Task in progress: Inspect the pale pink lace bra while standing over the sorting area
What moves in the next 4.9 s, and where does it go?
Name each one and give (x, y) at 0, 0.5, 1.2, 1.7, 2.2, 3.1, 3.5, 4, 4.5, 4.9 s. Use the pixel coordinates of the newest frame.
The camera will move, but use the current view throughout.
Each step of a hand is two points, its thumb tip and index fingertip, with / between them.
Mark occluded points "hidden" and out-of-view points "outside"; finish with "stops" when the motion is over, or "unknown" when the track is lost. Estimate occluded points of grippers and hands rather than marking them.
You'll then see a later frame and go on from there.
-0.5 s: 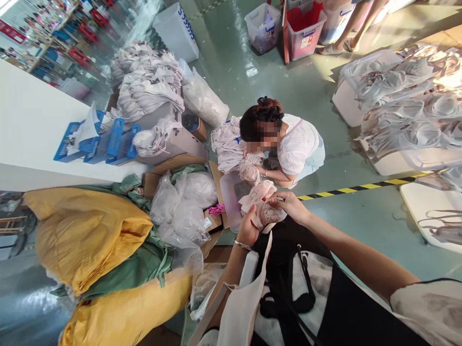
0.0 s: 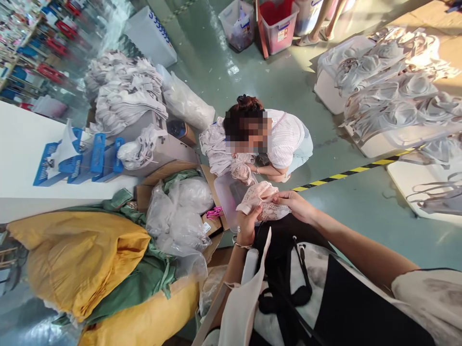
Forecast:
left hand: (262, 204)/(258, 198) (268, 205)/(263, 199) (269, 209)/(267, 202) (271, 211)/(267, 199) (271, 212)/(266, 199) (270, 213)/(264, 202) (265, 215)/(262, 205) (265, 217)/(260, 205) (264, 208)/(269, 204) (267, 206)/(269, 200)
right hand: (271, 200)/(266, 202) (276, 206)/(268, 202) (275, 212)/(269, 210) (277, 210)/(271, 207) (277, 211)/(270, 209) (280, 212)/(271, 211) (275, 214)/(269, 213) (273, 216)/(268, 215) (270, 222)/(261, 219) (280, 202)/(276, 207)

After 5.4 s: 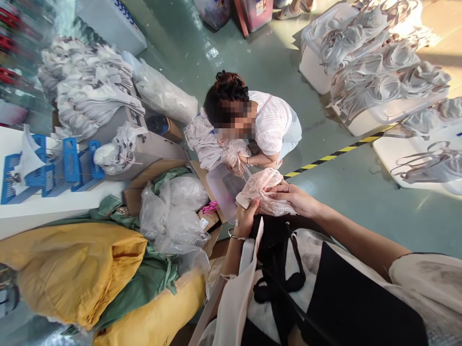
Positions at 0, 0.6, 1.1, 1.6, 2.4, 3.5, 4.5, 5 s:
left hand: (258, 198)/(261, 190) (263, 198)/(259, 193) (258, 195)/(253, 191) (264, 191)/(262, 191) (266, 198)/(260, 184) (267, 199)/(261, 186) stops
right hand: (270, 197)/(266, 195) (263, 202)/(266, 204) (267, 197)/(266, 201) (268, 198)/(264, 200) (270, 196)/(269, 195) (272, 198)/(273, 199) (271, 200)/(272, 202) (270, 201)/(271, 202)

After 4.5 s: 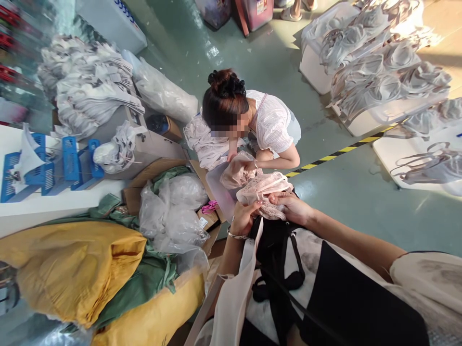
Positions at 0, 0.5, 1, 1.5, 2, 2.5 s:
left hand: (265, 200)/(261, 186) (263, 202)/(259, 187) (262, 204)/(259, 190) (254, 201)/(257, 199) (262, 203)/(261, 195) (259, 203)/(255, 191)
right hand: (269, 200)/(270, 202) (268, 201)/(269, 202) (268, 204)/(270, 205) (265, 210)/(271, 212) (271, 192)/(271, 197) (269, 190)/(268, 197)

